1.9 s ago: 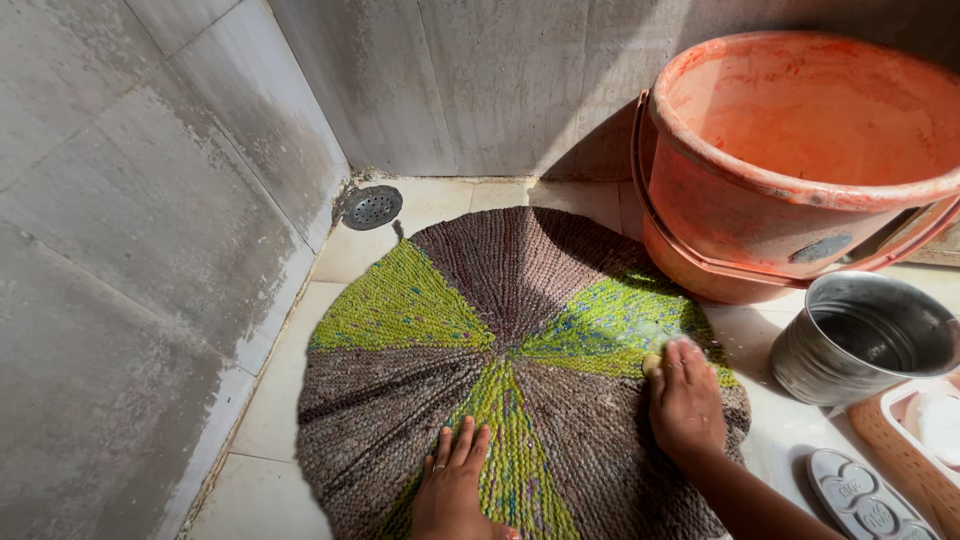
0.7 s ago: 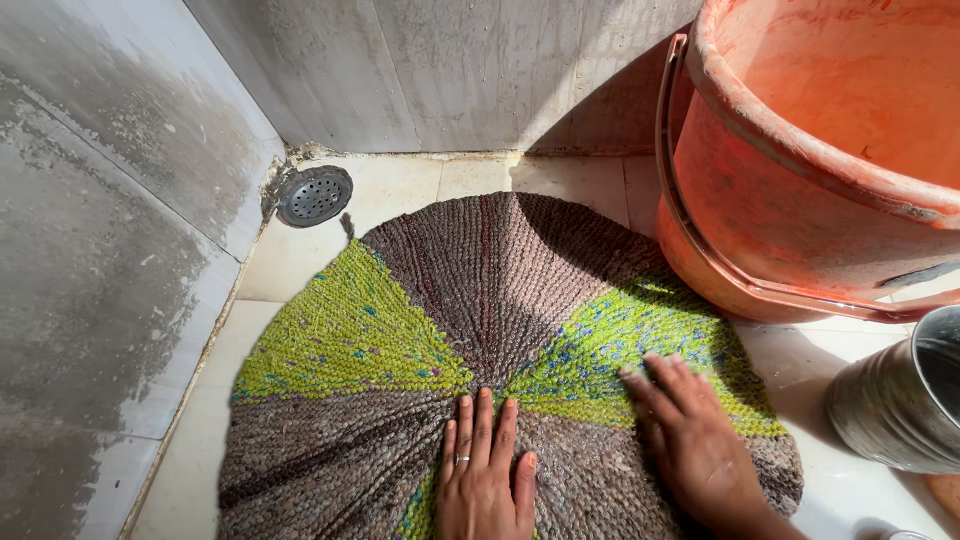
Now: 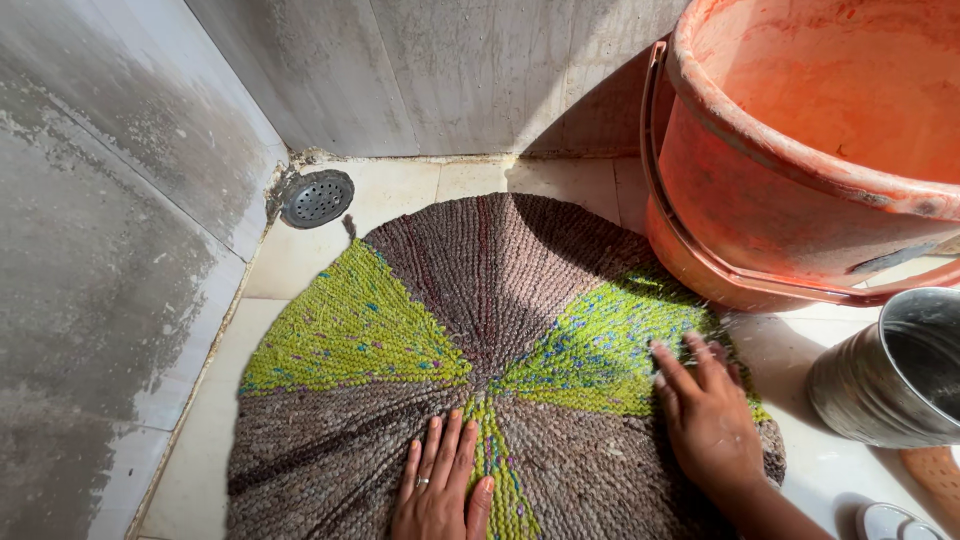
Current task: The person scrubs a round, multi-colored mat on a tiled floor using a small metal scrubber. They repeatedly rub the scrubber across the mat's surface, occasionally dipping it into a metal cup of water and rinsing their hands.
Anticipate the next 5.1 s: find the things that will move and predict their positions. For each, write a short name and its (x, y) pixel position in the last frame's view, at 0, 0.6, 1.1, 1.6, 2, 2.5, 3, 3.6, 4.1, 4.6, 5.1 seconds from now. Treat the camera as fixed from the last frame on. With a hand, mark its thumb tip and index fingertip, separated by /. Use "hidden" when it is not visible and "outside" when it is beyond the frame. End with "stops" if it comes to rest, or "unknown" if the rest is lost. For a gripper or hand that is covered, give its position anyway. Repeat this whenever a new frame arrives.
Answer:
small silvery scrubber: hidden (586, 339) (464, 407) hidden hidden hidden hidden hidden hidden hidden hidden
left hand: (485, 479)/(464, 425) (456, 473)/(431, 430) (446, 470)/(424, 427) (451, 464)/(429, 425) (450, 464)/(430, 427) (458, 476)/(434, 431) (464, 478)/(443, 432) (446, 400)/(416, 368) (458, 415)/(430, 387) (451, 418)/(436, 399) (455, 424)/(446, 410)
right hand: (655, 387)/(654, 346) (586, 379)/(578, 345) (474, 456)/(468, 412) (498, 518)/(478, 487) (646, 348)/(651, 318) (576, 385)/(567, 344) (639, 404)/(633, 371) (543, 470)/(513, 443) (570, 291)/(550, 271) (539, 220)/(540, 197) (507, 259)/(503, 221)

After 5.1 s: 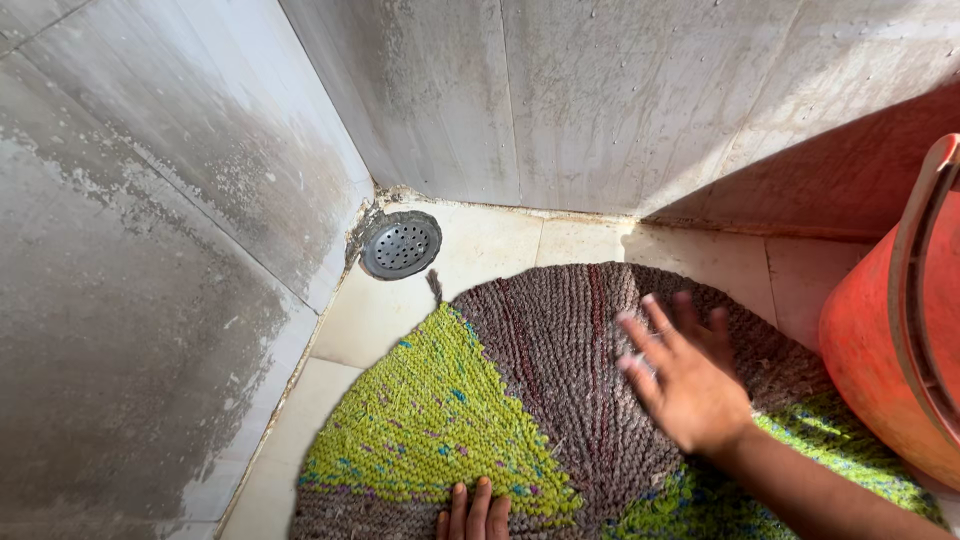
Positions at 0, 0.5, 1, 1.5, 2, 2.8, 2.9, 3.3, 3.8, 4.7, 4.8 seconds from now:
round green and brown knitted mat: (593, 472) (593, 472) (593, 472) (593, 472) (593, 472) outside outside outside outside outside outside
left hand: (513, 512)/(503, 491) (511, 508)/(499, 490) (512, 522)/(502, 506) (498, 515)/(487, 494) (514, 526)/(467, 461) outside outside/(349, 537) outside/(338, 536) outside/(344, 534) outside/(354, 518) outside/(358, 523)
right hand: (625, 357)/(627, 308) (537, 451)/(502, 410) (486, 486)/(483, 411) (606, 305)/(616, 265) (517, 455)/(503, 409) (632, 377)/(604, 344) (599, 372)/(587, 358) (433, 418)/(424, 374) (426, 462)/(418, 413) (405, 479)/(400, 436) (412, 484)/(408, 432)

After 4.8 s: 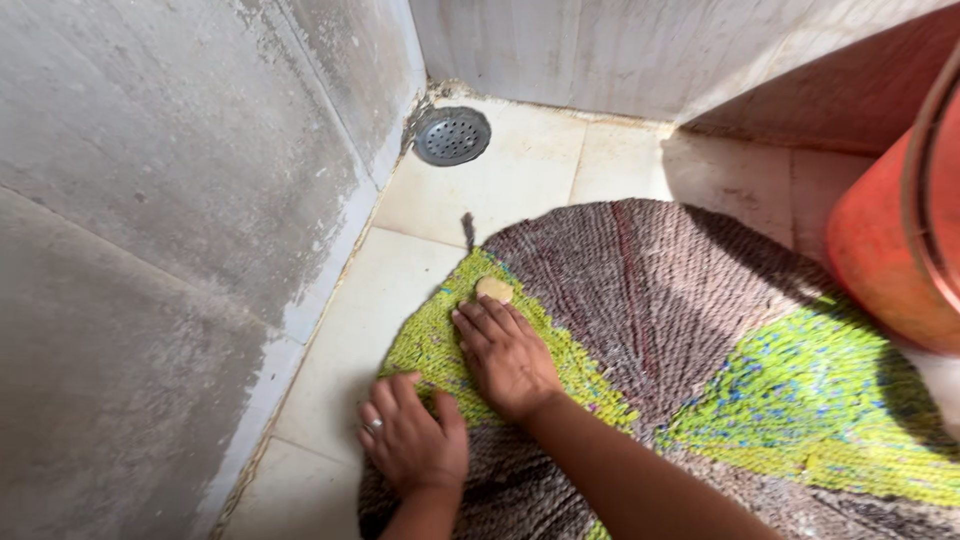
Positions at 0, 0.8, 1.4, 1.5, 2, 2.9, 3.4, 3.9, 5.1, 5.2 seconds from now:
round green and brown knitted mat: (648, 423) (656, 399) stops
small silvery scrubber: hidden hidden hidden hidden hidden hidden hidden hidden (654, 268) (679, 255)
left hand: (438, 394)/(411, 379) (482, 379)/(458, 315) (561, 303)/(528, 253) (554, 312)/(513, 254) (550, 308)/(515, 262) (547, 309)/(513, 264) (548, 309)/(517, 267) (534, 312)/(509, 253) (531, 313)/(515, 267) (531, 313)/(514, 268)
right hand: (463, 346)/(457, 306) (523, 319)/(493, 294) (672, 277)/(662, 242) (571, 268)/(564, 241) (756, 238)/(756, 238) (720, 251)/(735, 222) (581, 258)/(579, 230) (635, 224)/(627, 221) (642, 266)/(678, 234) (655, 248)/(691, 219)

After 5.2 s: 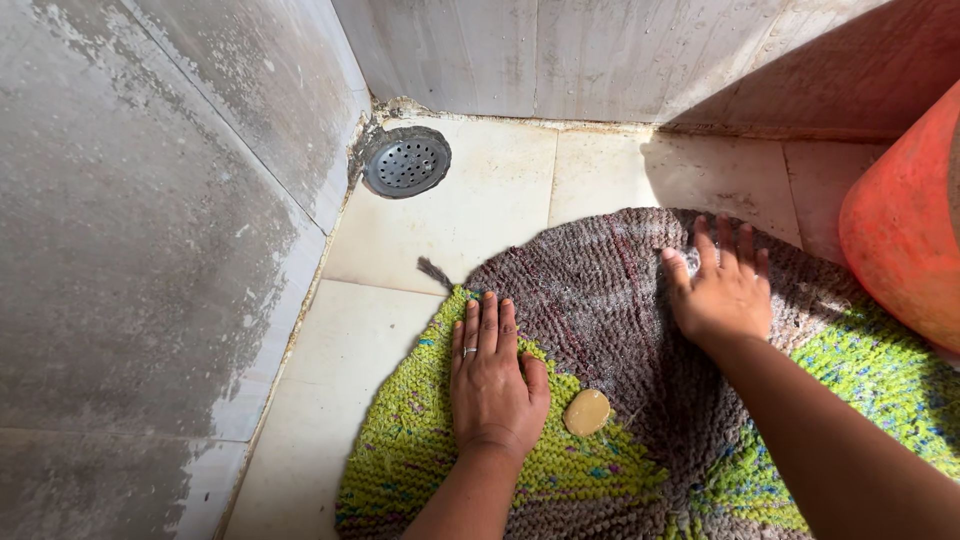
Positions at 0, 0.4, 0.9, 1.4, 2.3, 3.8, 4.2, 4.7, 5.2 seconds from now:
small silvery scrubber: (687, 264) (560, 365) (660, 278) (671, 278) hidden hidden hidden (497, 286) (468, 297)
left hand: (524, 353)/(497, 299) (524, 350)/(499, 299) (529, 349)/(505, 301) (529, 341)/(511, 300) (532, 345)/(509, 301) (406, 509)/(369, 459) (418, 503)/(377, 455) (419, 496)/(380, 450) (427, 507)/(373, 462)
right hand: (659, 259)/(694, 220) (555, 414)/(552, 356) (628, 296)/(668, 251) (662, 298)/(663, 268) (691, 281)/(753, 244) (453, 475)/(433, 419) (555, 464)/(550, 424) (484, 335)/(466, 290) (452, 359)/(438, 313)

